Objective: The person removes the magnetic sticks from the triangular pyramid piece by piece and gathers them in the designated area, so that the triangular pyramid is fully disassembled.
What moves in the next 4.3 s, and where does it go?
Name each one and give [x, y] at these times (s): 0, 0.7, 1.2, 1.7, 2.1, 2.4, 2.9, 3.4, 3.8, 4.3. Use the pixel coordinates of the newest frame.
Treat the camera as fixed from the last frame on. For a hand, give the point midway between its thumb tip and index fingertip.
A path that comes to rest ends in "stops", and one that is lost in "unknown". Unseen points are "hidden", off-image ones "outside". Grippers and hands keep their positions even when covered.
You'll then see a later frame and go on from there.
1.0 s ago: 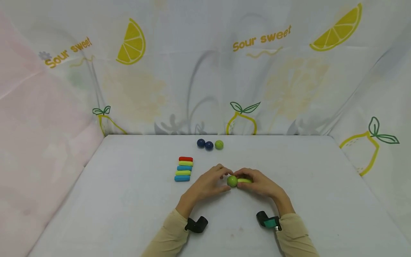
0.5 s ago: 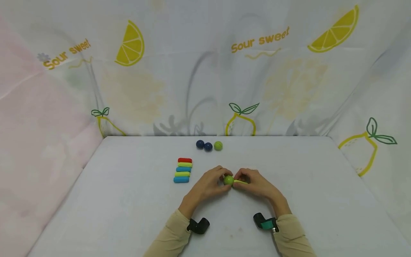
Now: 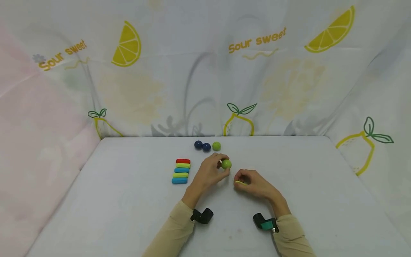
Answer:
green magnetic ball: [226, 164] [227, 148] [226, 148] [225, 148] [222, 148] stops
green magnetic ball: [216, 146] hidden hidden hidden [215, 158] [211, 156] [214, 152] stops
yellow-green magnetic stick: [241, 183] [238, 182] [231, 184] [230, 181] [230, 181] [231, 180] [231, 180] [227, 180] [204, 184] [181, 186]
left hand: [225, 165] [226, 148] [225, 148] [223, 148] [217, 157] [212, 157] [215, 152] [226, 182] [203, 186] [178, 188]

